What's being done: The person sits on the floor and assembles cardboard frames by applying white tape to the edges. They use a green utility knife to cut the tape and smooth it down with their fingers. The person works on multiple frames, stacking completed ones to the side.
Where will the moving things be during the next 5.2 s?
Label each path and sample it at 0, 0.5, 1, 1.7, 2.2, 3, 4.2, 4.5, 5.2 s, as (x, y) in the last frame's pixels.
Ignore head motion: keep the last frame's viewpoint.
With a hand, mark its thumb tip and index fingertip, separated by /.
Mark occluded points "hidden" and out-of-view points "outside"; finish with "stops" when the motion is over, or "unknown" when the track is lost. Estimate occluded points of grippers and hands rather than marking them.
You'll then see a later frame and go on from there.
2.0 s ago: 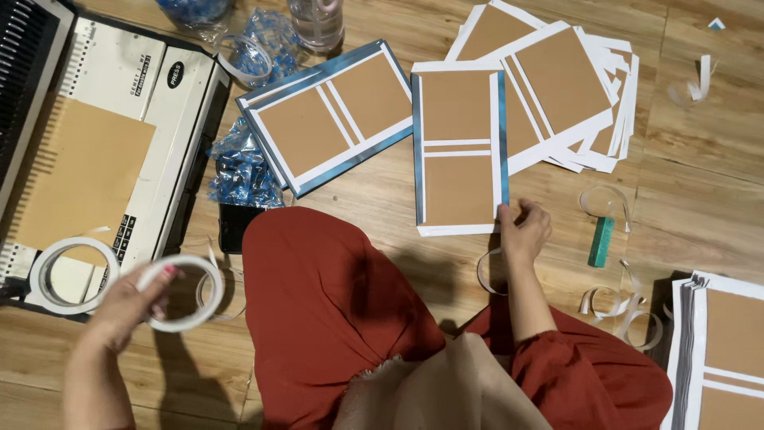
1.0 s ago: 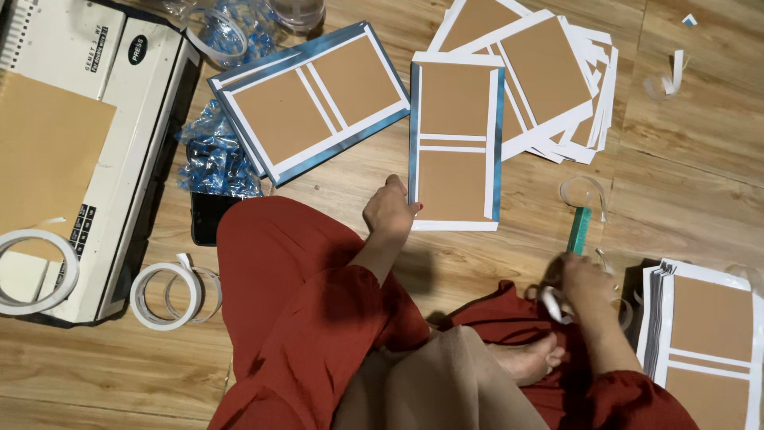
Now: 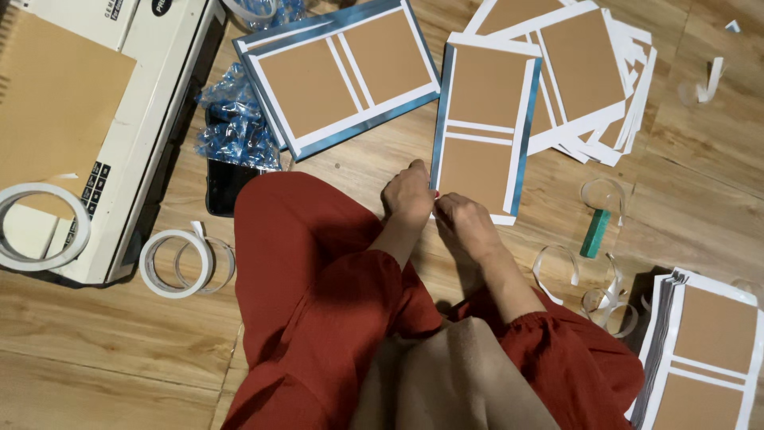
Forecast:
green utility knife: (594, 233) (594, 233) (594, 233) (594, 233) (594, 233) (594, 233) (492, 217) (504, 217) (528, 217)
white tape backing strip: hidden (442, 214) (717, 279) (716, 272) stops
left hand: (433, 192)/(426, 183) (434, 192)/(427, 183) (432, 194)/(424, 181) (461, 206)/(456, 207) (452, 211)/(454, 195) (453, 203)/(453, 198) (434, 195)/(444, 187) (452, 176)/(452, 180) (453, 171)/(452, 175)
right hand: (440, 218)/(440, 214) (446, 217)/(449, 213) (689, 275)/(702, 264) (471, 221)/(494, 191) (472, 215)/(481, 198) (489, 218)/(511, 203) (490, 223)/(497, 208) (425, 228)/(426, 213) (522, 224)/(536, 216)

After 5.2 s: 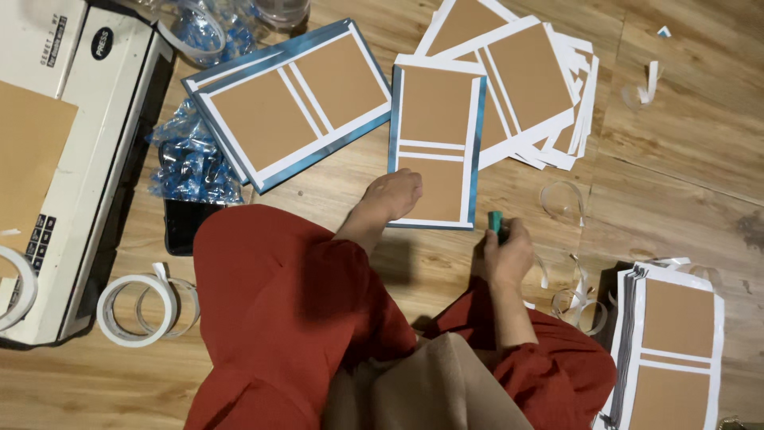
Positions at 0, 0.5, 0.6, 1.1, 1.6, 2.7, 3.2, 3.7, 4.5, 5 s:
blue-edged cardboard frame: (434, 146) (432, 165) (433, 172) (464, 143) (441, 155) (438, 157) (439, 157) (440, 163) (437, 152) (438, 152)
green utility knife: (495, 227) (528, 225) (528, 225) (528, 225) (528, 225) (528, 225) (528, 225) (528, 225) (528, 225) (521, 213)
white tape backing strip: hidden hidden hidden hidden hidden (399, 234) (599, 252) (608, 261) stops
left hand: (418, 189)/(417, 192) (401, 146)/(395, 130) (426, 144)/(435, 129) (476, 155)/(470, 85) (393, 213)/(389, 209) (389, 211)/(386, 208) (392, 207)/(383, 220) (429, 218)/(427, 223) (411, 230)/(414, 208) (414, 218)/(416, 213)
right hand: (489, 234)/(502, 225) (430, 234)/(443, 238) (470, 221)/(490, 210) (476, 213)/(479, 205) (405, 229)/(409, 226) (406, 237)/(410, 238) (612, 243)/(607, 244) (458, 234)/(469, 230) (438, 225)/(449, 211) (509, 223)/(531, 209)

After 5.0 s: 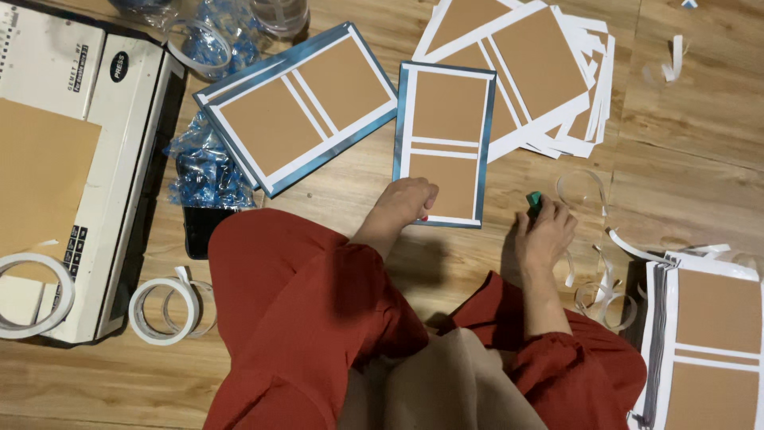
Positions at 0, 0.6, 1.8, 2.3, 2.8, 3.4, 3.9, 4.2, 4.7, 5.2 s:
blue-edged cardboard frame: (444, 147) (431, 141) (430, 160) (427, 165) (419, 157) (411, 160) (440, 203) (437, 199) (428, 198) (417, 193)
green utility knife: (535, 204) hidden (547, 224) (535, 212) (484, 208) (481, 196) (410, 245) (495, 218) (485, 226) (389, 169)
left hand: (422, 215)/(424, 209) (421, 217)/(422, 208) (394, 164)/(379, 158) (403, 218)/(394, 184) (408, 224)/(409, 182) (413, 205)/(377, 167) (395, 210)/(423, 173) (388, 206)/(418, 172) (388, 203)/(416, 175) (396, 231)/(400, 206)
right hand: (521, 215)/(544, 199) (402, 230)/(403, 228) (445, 214)/(451, 207) (520, 222)/(549, 195) (486, 223)/(487, 206) (478, 197)/(480, 195) (413, 257)/(410, 238) (491, 229)/(501, 212) (479, 235)/(489, 225) (395, 184)/(389, 162)

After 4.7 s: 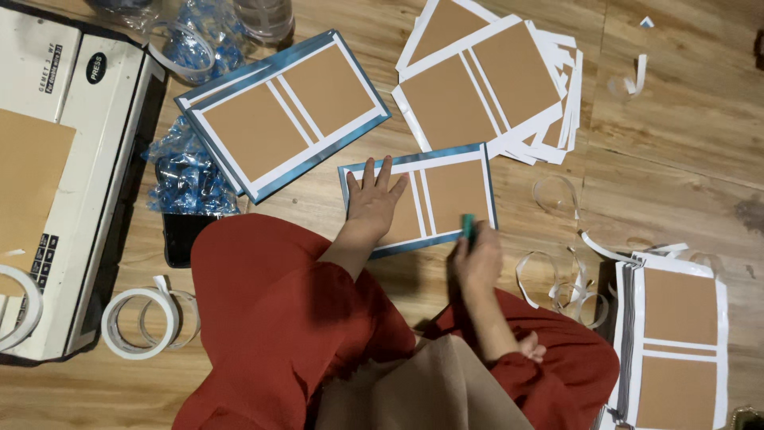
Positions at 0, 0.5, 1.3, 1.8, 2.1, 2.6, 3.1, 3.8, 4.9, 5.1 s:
blue-edged cardboard frame: (420, 201) (408, 196) (417, 220) (417, 220) (417, 220) (417, 220) (417, 220) (417, 220) (417, 220) (422, 281)
blue-edged cardboard frame: (290, 115) (290, 115) (290, 115) (303, 108) (316, 99) (425, 174) (420, 175) (424, 175) (419, 210) (426, 212)
green utility knife: (469, 229) (376, 174) (420, 148) (392, 179) (450, 187) (548, 214) (499, 200) (378, 146) (499, 216) (507, 224)
left hand: (375, 208)/(402, 180) (383, 236)/(386, 210) (317, 175)/(295, 135) (272, 155)/(236, 164) (281, 131)/(269, 135) (378, 213)/(339, 190) (361, 227)/(376, 180) (365, 214)/(373, 184) (365, 214)/(343, 204) (369, 216)/(347, 205)
right hand: (464, 239)/(473, 228) (381, 189)/(376, 167) (421, 164)/(431, 134) (396, 189)/(401, 174) (449, 189)/(458, 177) (550, 210)/(565, 209) (494, 209)/(504, 198) (383, 166)/(377, 148) (482, 224)/(497, 228) (487, 232)/(497, 241)

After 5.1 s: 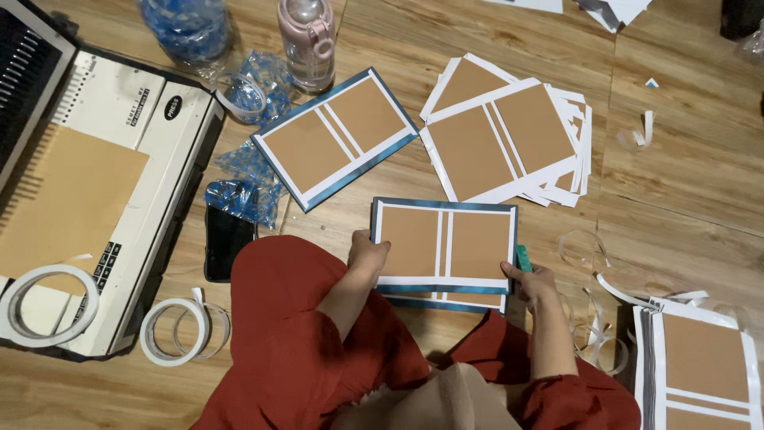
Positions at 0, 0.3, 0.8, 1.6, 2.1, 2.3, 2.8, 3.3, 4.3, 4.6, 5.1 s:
blue-edged cardboard frame: (442, 301) (439, 246) (346, 186) stops
blue-edged cardboard frame: (444, 245) (434, 189) (313, 147) stops
cardboard frame with white flaps: (503, 141) (503, 141) (501, 143) (457, 205) (465, 228) (469, 228) (466, 228) (464, 224) (467, 218) (465, 221) (463, 223)
green utility knife: (523, 259) (558, 208) (516, 197) (458, 271) (532, 280) (558, 284) stops
left hand: (391, 243)/(372, 233) (366, 206)/(354, 189) (269, 185)/(227, 182) (438, 243)/(418, 239) (413, 226)/(409, 221) (415, 222)/(407, 217) (436, 273)/(439, 250) (436, 264)/(436, 243) (394, 263)/(401, 258) (395, 257)/(397, 257) (391, 255)/(393, 261)
right hand: (504, 266)/(513, 276) (538, 202)/(537, 204) (495, 195)/(503, 206) (442, 270)/(441, 281) (522, 263)/(555, 261) (451, 285)/(466, 244) (464, 271)/(467, 273) (460, 271)/(478, 260) (517, 292)/(510, 271) (401, 269)/(406, 265) (399, 271)/(404, 267)

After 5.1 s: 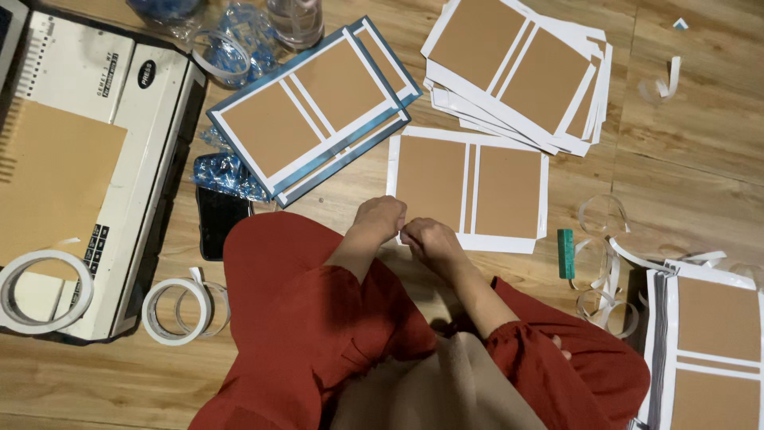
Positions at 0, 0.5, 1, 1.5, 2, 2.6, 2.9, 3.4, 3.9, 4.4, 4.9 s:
green utility knife: (566, 253) (566, 253) (566, 253) (566, 253) (566, 253) (566, 253) (566, 253) (566, 253) (562, 240) (480, 225) (430, 232)
long tape backing strip: hidden (402, 237) (484, 240) (473, 242) (499, 239) (649, 273) (641, 257) stops
left hand: (393, 226)/(396, 232) (393, 228)/(396, 232) (394, 231)/(399, 234) (397, 226)/(402, 231) (396, 224)/(400, 232) (442, 253)/(450, 217) (459, 226)/(462, 211) (446, 225)/(451, 211) (446, 219)/(447, 211) (446, 217)/(445, 210) (439, 217)/(440, 211)
right hand: (402, 242)/(407, 237) (413, 242)/(414, 240) (541, 237)/(550, 219) (514, 233)/(511, 229) (524, 227)/(523, 224) (529, 252)/(540, 223) (500, 238)/(496, 219) (486, 234)/(497, 223) (556, 250)/(574, 245) (480, 241)/(486, 232) (439, 255)/(442, 244)

